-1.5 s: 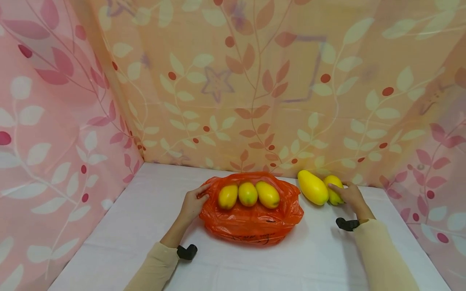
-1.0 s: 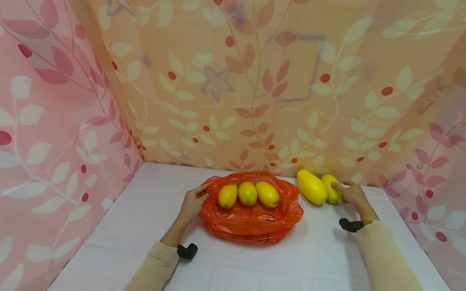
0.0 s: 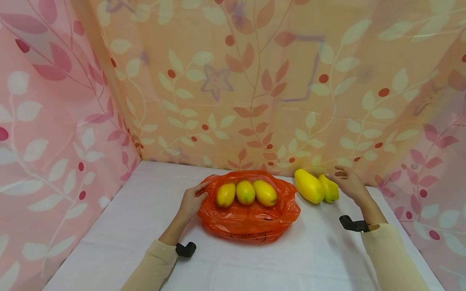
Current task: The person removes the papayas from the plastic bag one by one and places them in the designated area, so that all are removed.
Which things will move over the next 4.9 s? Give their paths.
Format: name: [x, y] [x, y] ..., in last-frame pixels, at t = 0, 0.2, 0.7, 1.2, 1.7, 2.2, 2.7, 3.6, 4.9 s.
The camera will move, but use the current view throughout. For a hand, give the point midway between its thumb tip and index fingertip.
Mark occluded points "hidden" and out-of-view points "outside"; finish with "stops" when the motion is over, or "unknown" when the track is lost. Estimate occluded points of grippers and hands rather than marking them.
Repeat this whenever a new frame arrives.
right hand: [332, 170] [328, 166] [315, 161] [302, 162] [286, 165] [273, 168] [262, 171] [242, 179] [220, 192]

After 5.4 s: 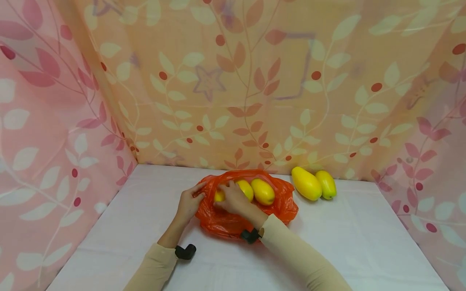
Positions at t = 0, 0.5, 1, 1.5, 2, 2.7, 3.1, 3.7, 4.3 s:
yellow papaya: [221, 197] [220, 198] [220, 200] [221, 199] [224, 198] [227, 193] [230, 189] [235, 186] [238, 185]
right hand: [214, 197] [217, 201] [217, 200] [219, 198] [221, 194] [225, 190] [228, 187] [233, 183] [235, 182]

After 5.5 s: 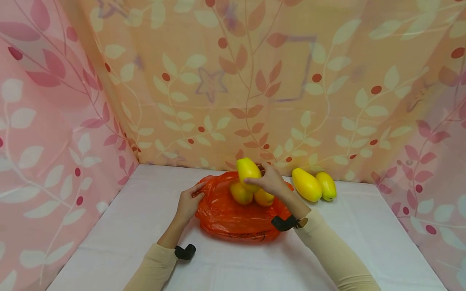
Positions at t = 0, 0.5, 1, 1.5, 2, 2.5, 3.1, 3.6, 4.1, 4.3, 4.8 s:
yellow papaya: [249, 175] [258, 170] [267, 166] [279, 158] [288, 152] [297, 149] [308, 148] [315, 150] [322, 155] [325, 156] [334, 162]
right hand: [248, 171] [256, 166] [267, 162] [280, 154] [289, 148] [298, 144] [309, 144] [316, 146] [323, 150] [327, 151] [335, 157]

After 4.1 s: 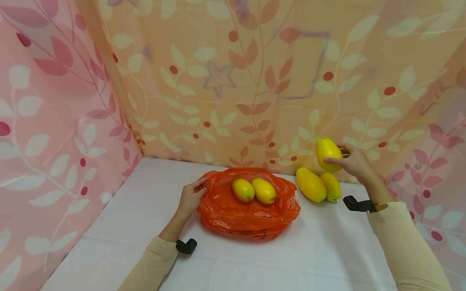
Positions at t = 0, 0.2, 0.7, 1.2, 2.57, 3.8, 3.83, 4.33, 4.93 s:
yellow papaya: [329, 155] [333, 157] [342, 164] [349, 170] [356, 186] [353, 191] stops
right hand: [331, 150] [335, 152] [342, 158] [347, 166] [355, 184] [355, 187] [355, 187] [357, 186] [364, 182]

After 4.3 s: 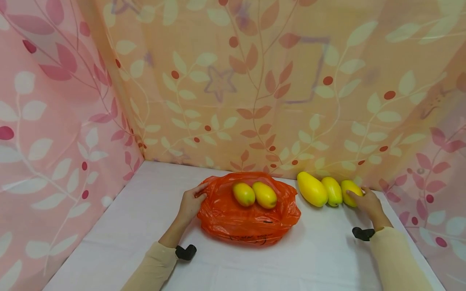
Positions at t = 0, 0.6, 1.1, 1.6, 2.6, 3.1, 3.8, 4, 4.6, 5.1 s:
right hand: [358, 190] [366, 186] [364, 178] [354, 172] [328, 164] [311, 165] [289, 169] [284, 170] [270, 173] [259, 179]

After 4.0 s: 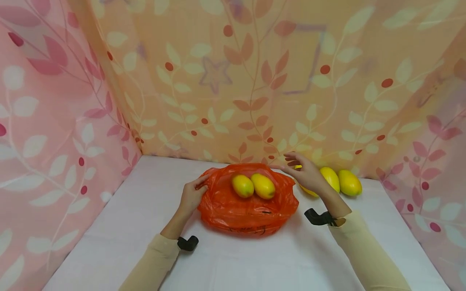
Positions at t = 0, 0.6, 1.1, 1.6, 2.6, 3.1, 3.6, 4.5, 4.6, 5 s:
yellow papaya with green tip: [243, 186] [243, 186] [243, 186] [243, 186] [242, 186] [236, 189] [233, 190] [235, 184] [236, 183] [244, 179]
right hand: [282, 162] [268, 165] [257, 172] [248, 175] [238, 180] [231, 186] [230, 188] [232, 184] [234, 183] [241, 177]

